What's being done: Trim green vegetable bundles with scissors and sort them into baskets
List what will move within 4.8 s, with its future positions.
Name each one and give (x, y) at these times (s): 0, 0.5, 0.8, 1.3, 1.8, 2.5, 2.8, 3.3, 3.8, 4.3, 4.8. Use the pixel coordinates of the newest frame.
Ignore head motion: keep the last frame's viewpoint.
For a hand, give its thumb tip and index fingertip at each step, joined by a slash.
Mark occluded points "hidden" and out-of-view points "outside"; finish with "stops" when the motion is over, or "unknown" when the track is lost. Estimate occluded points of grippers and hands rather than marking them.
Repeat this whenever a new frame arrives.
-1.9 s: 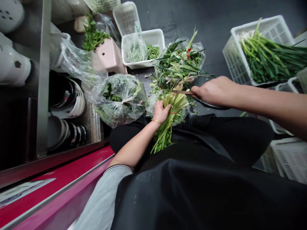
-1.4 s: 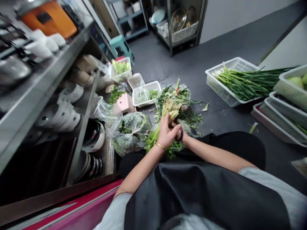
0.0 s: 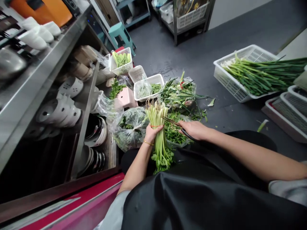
black-handled scissors: (181, 129) (180, 122) (179, 125) (182, 128) (183, 126) (187, 122) (185, 124) (185, 123) (186, 123) (180, 119) (183, 123)
left hand: (162, 125)/(158, 122) (160, 121)/(158, 121) (161, 119)/(161, 121) (165, 123)/(164, 124) (165, 124)/(164, 124) (163, 123)/(163, 124) (161, 123)/(158, 119) (162, 125)/(160, 121) (159, 122)/(161, 121) (158, 121)/(159, 121) (160, 121)/(161, 121)
right hand: (180, 130)/(181, 127) (182, 121)/(182, 121) (182, 125)/(182, 124) (185, 129)/(184, 127) (182, 126)/(183, 124) (187, 124)/(186, 125) (184, 127)/(184, 124) (182, 127)/(185, 126) (181, 127)/(182, 130) (183, 119)/(183, 118) (181, 125)/(182, 124)

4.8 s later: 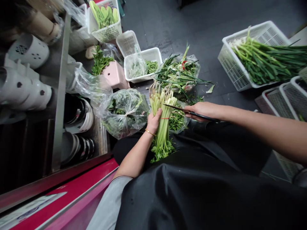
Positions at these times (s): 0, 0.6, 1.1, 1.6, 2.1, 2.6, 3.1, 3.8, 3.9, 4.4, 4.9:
black-handled scissors: (188, 112) (185, 114) (193, 110) (195, 108) (189, 112) (189, 105) (188, 109) (192, 105) (197, 104) (207, 109) (212, 109)
celery bunch with red band: (162, 125) (163, 124) (162, 124) (162, 124) (163, 125) (162, 124) (164, 126) (167, 121) (169, 121) (182, 122) (182, 124)
left hand: (161, 110)/(162, 109) (156, 109)/(160, 108) (156, 108)/(159, 107) (159, 110)/(158, 108) (162, 111)/(160, 110) (162, 112)/(157, 108) (165, 115)/(161, 111) (168, 112)/(162, 107) (171, 112)/(164, 107) (186, 116)/(180, 108) (184, 117)/(180, 108)
right hand: (186, 115)/(187, 114) (181, 118)/(183, 116) (187, 114)/(187, 117) (193, 112)/(197, 109) (193, 111)/(192, 111) (192, 104)/(193, 104) (193, 108)/(195, 109) (200, 104)/(196, 102) (205, 104)/(199, 103) (215, 110)/(208, 110) (222, 111)/(213, 109)

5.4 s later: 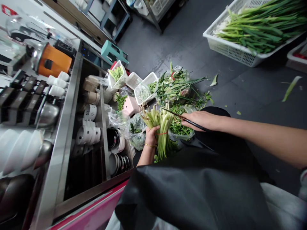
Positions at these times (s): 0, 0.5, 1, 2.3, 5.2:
black-handled scissors: (183, 119) (176, 122) (183, 122) (165, 90) (168, 127)
celery bunch with red band: (161, 132) (161, 134) (158, 134) (158, 135) (154, 139)
left hand: (158, 127)/(157, 120) (161, 128)/(159, 125) (157, 129)/(154, 126) (161, 133)/(156, 126) (154, 128)/(148, 127)
right hand: (182, 123)/(183, 122) (181, 122)/(180, 117) (183, 126)/(185, 123) (163, 99)/(161, 90) (169, 129)/(171, 126)

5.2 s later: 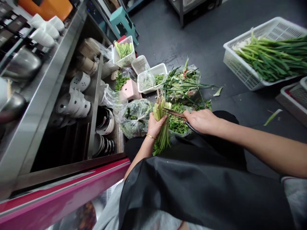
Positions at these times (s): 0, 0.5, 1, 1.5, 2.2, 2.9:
black-handled scissors: (184, 117) (182, 121) (187, 116) (184, 112) (183, 109) (180, 112)
celery bunch with red band: (162, 126) (162, 125) (163, 125) (167, 124) (168, 127) (169, 128)
left hand: (166, 116)/(158, 113) (158, 111)/(160, 110) (158, 112)/(159, 110) (168, 116)/(165, 113) (166, 113)/(166, 113) (170, 115)/(169, 116)
right hand: (186, 119)/(187, 117) (181, 124)/(182, 121) (184, 118)/(183, 118) (186, 113)/(186, 112) (186, 111)/(187, 108) (185, 111)/(185, 110)

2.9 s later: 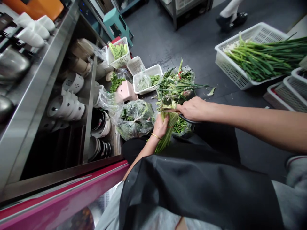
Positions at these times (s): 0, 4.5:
clear plastic bag: (107, 101) (94, 114)
left hand: (167, 115)/(166, 116) (75, 106)/(76, 110)

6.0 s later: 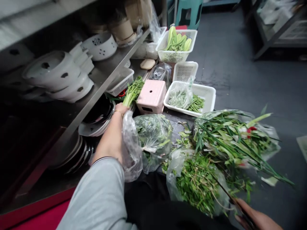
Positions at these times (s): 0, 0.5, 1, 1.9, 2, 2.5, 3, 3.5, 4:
black-handled scissors: (234, 202) outside outside (297, 192) (247, 176) outside outside outside hidden
long leafy celery bunch: (131, 93) outside hidden hidden hidden hidden outside outside outside
clear plastic bag: (132, 146) outside hidden hidden hidden hidden hidden hidden hidden
left hand: (130, 110)/(126, 107) (94, 117)/(89, 113) unknown
right hand: (238, 215)/(230, 204) outside outside (278, 206)/(275, 179) (213, 187)/(215, 166) outside unknown

